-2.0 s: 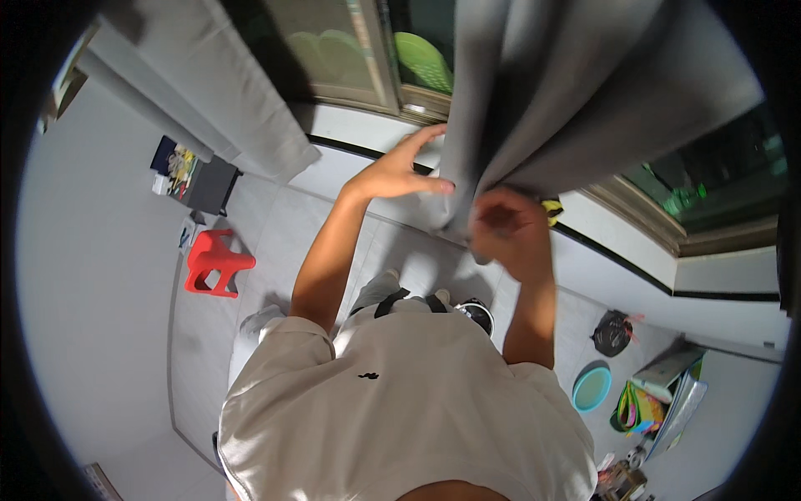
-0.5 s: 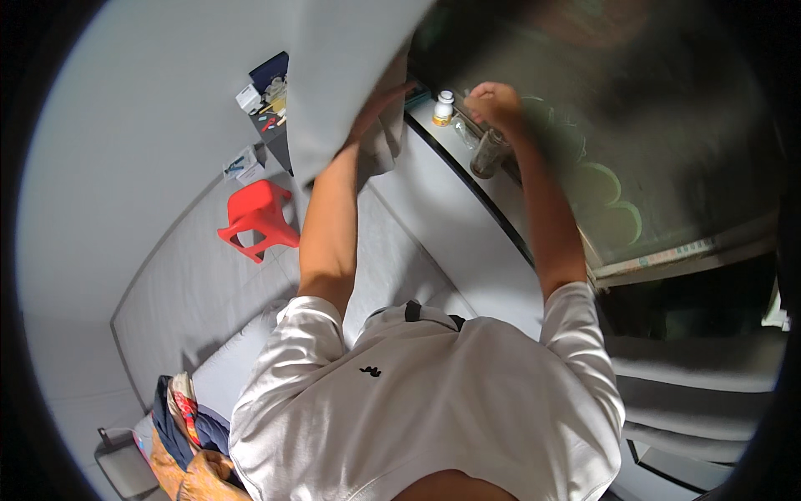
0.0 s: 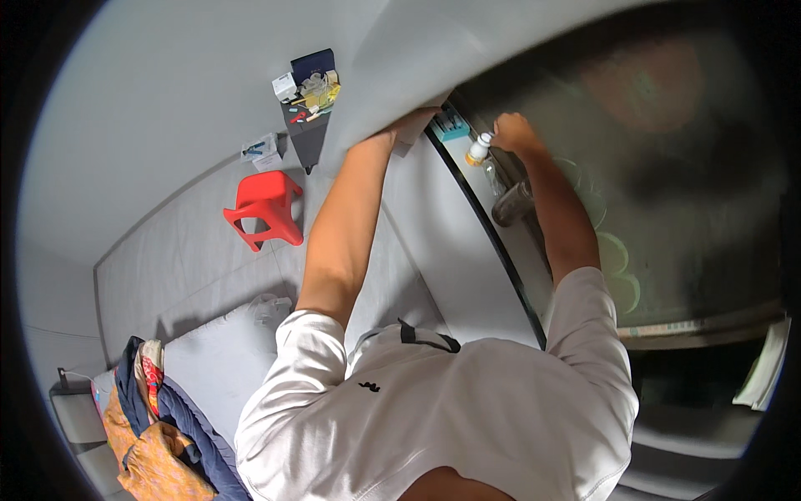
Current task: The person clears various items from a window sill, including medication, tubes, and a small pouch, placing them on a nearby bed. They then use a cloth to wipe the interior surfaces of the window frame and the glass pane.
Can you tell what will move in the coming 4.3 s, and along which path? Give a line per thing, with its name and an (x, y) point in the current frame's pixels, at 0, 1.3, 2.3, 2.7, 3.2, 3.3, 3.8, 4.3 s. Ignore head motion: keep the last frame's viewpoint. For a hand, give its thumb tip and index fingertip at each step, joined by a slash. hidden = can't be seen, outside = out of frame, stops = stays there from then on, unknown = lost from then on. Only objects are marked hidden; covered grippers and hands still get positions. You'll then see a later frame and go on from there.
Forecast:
gray pleated curtain: (688, 451) (688, 451) (688, 451) (688, 451) (653, 438) (663, 392) (686, 344) (683, 356)
light gray curtain: (413, 63) (416, 75) (490, 139) (605, 237) stops
yellow and gray cloth: (619, 487) (619, 487) (619, 487) (619, 487) (619, 487) (619, 487) (603, 442) (608, 465)
left hand: (370, 70)/(403, 69) (387, 76)/(415, 73) (498, 217)/(506, 229) (582, 330)/(583, 340) (591, 489)/(610, 473) (624, 452)/(637, 419) (631, 394)/(647, 384) (628, 403)/(647, 389)
right hand: (494, 136)/(500, 135) (489, 130)/(488, 129) (511, 297)/(515, 306) (537, 396)/(533, 406) (575, 439)/(586, 436) (576, 441)/(587, 436) (571, 411)/(582, 409) (589, 450)/(589, 457)

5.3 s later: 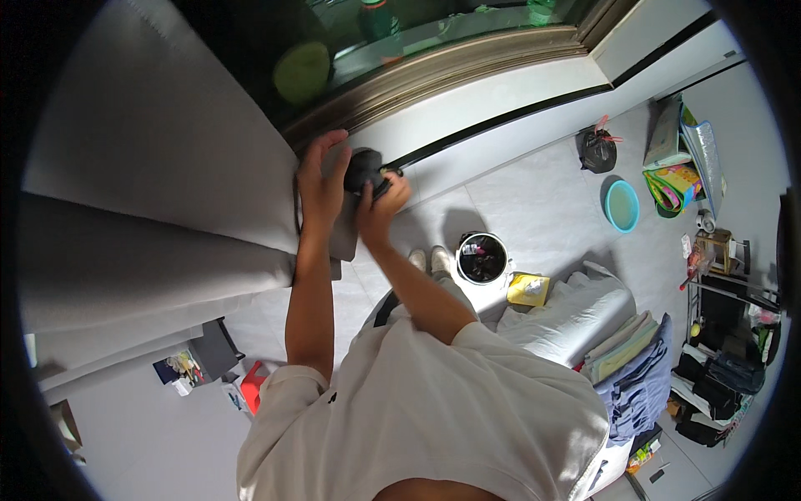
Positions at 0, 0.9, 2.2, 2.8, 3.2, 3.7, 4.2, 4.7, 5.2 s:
gray pleated curtain: (156, 175) (169, 162) (164, 253) (169, 223) (167, 214) (175, 217) (153, 174) (174, 189) (156, 157)
yellow and gray cloth: (367, 173) (351, 187) (455, 102) (513, 90) (589, 75) (578, 70) (526, 88) hidden (614, 81)
left hand: (345, 149)/(342, 136) (335, 162)/(336, 152) (462, 152)/(447, 127) (457, 152)/(459, 122) (459, 150)/(461, 120) (458, 151)/(462, 120) (475, 144)/(473, 113) (542, 128)/(553, 95) (550, 121)/(554, 92)
right hand: (374, 177)/(391, 169) (367, 195)/(381, 163) (464, 127)/(467, 131) (500, 120)/(506, 115) (584, 88)/(587, 82) (571, 85)/(573, 83) (530, 104)/(528, 88) unknown

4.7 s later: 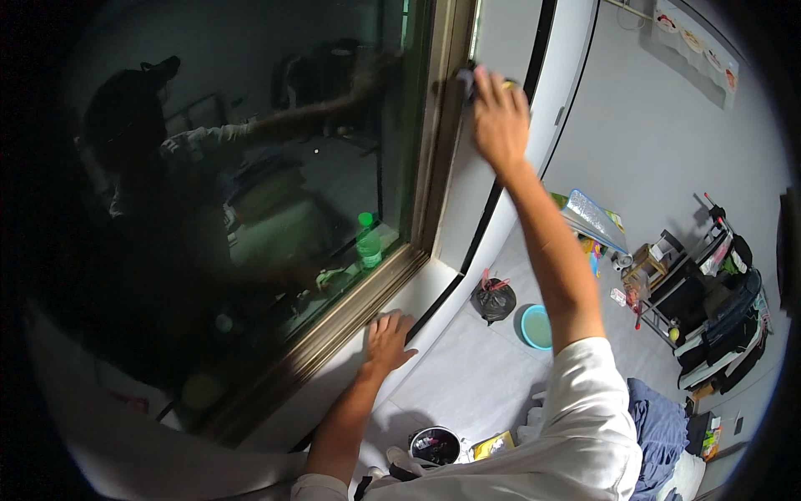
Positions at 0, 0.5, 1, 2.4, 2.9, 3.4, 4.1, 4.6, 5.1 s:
gray pleated curtain: (138, 457) (110, 420) (85, 439) (186, 279) (201, 297) (198, 304) (195, 296) (207, 297) (173, 290)
yellow and gray cloth: (481, 83) (462, 266) (409, 294) (462, 231) (459, 199) (441, 278) (399, 288) (465, 135) (446, 228)
left hand: (415, 351)/(412, 319) (419, 341)/(412, 314) (262, 436)/(215, 475) (329, 259)/(317, 231) (313, 275)/(308, 264) (305, 272)/(292, 254) (310, 267)/(301, 246) (317, 265)/(316, 260) (306, 267)/(304, 260)
right hand: (482, 119)/(483, 100) (475, 276)/(471, 273) (425, 286)/(420, 272) (467, 235)/(462, 228) (467, 213)/(464, 208) (446, 274)/(435, 264) (406, 293)/(410, 278) (478, 149)/(471, 127) (460, 234)/(454, 221)

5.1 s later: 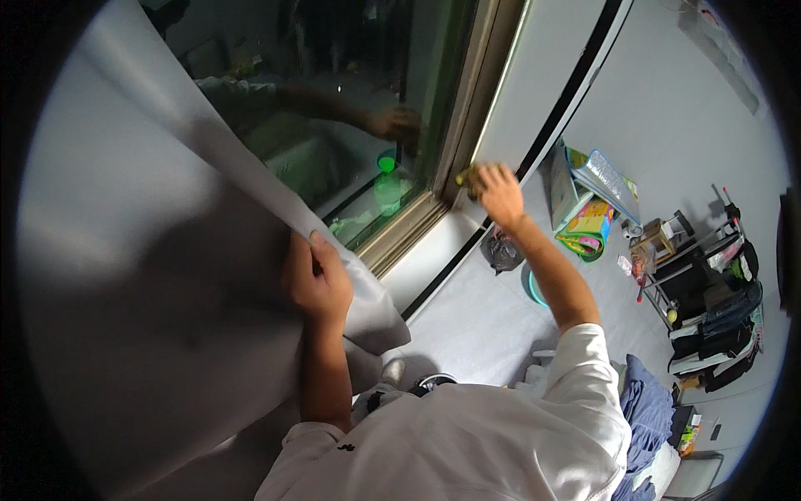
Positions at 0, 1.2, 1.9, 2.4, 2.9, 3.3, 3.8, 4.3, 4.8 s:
gray pleated curtain: (163, 276) (137, 153) (86, 250) (60, 327) (72, 358) (80, 325) (57, 276) (45, 182) (51, 230)
yellow and gray cloth: (471, 180) outside (185, 75) outside outside outside hidden hidden hidden
left hand: (319, 233)/(317, 223) (334, 218)/(329, 195) (306, 288)/(308, 285) (246, 325)/(256, 328) (243, 338)/(246, 334) (290, 319)/(284, 306) (290, 304)/(278, 301) (300, 268)/(285, 257) (297, 266)/(285, 246)
right hand: (485, 188)/(480, 173) outside (155, 158)/(131, 115) (354, 3)/outside (372, 2)/outside (161, 223)/(114, 207) unknown

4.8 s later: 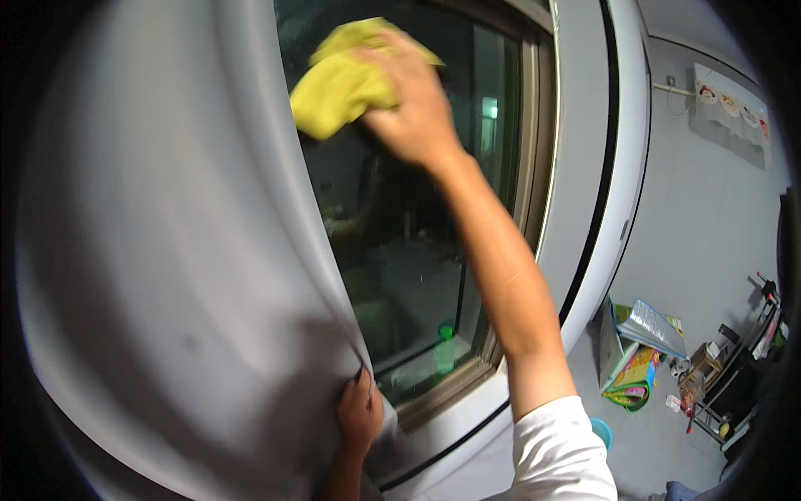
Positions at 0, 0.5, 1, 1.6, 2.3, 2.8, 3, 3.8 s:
gray pleated curtain: (175, 263) (221, 345) (200, 381) (257, 447) (222, 483) (172, 462) (115, 455) (179, 469)
yellow and gray cloth: (350, 78) (383, 325) (467, 286) (496, 382) (418, 445) stops
left hand: (371, 388)/(366, 371) (385, 403)/(380, 389) (360, 419)/(356, 407) (375, 485)/(387, 482) outside outside/(218, 492) outside/(155, 481) outside
right hand: (372, 103)/(370, 52) (371, 344)/(361, 324) (447, 295)/(471, 287) (490, 382)/(501, 367) (361, 476)/(360, 443) (182, 491)/(165, 464) (117, 471)/(99, 443) outside/(183, 485)

